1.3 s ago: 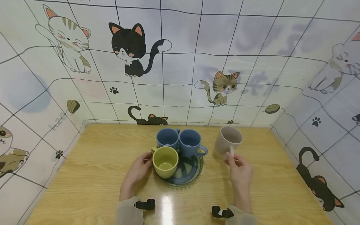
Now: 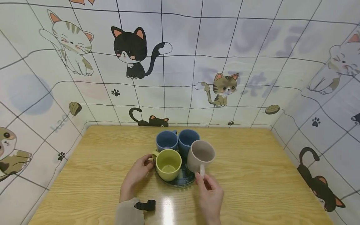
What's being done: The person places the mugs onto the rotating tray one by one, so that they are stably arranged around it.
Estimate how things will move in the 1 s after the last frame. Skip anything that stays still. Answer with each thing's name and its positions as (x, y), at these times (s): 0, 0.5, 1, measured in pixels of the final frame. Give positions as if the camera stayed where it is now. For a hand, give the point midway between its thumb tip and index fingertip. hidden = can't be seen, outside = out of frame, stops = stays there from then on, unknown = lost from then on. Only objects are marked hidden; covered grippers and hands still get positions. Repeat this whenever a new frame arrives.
right hand: (199, 175) (193, 176) (189, 178)

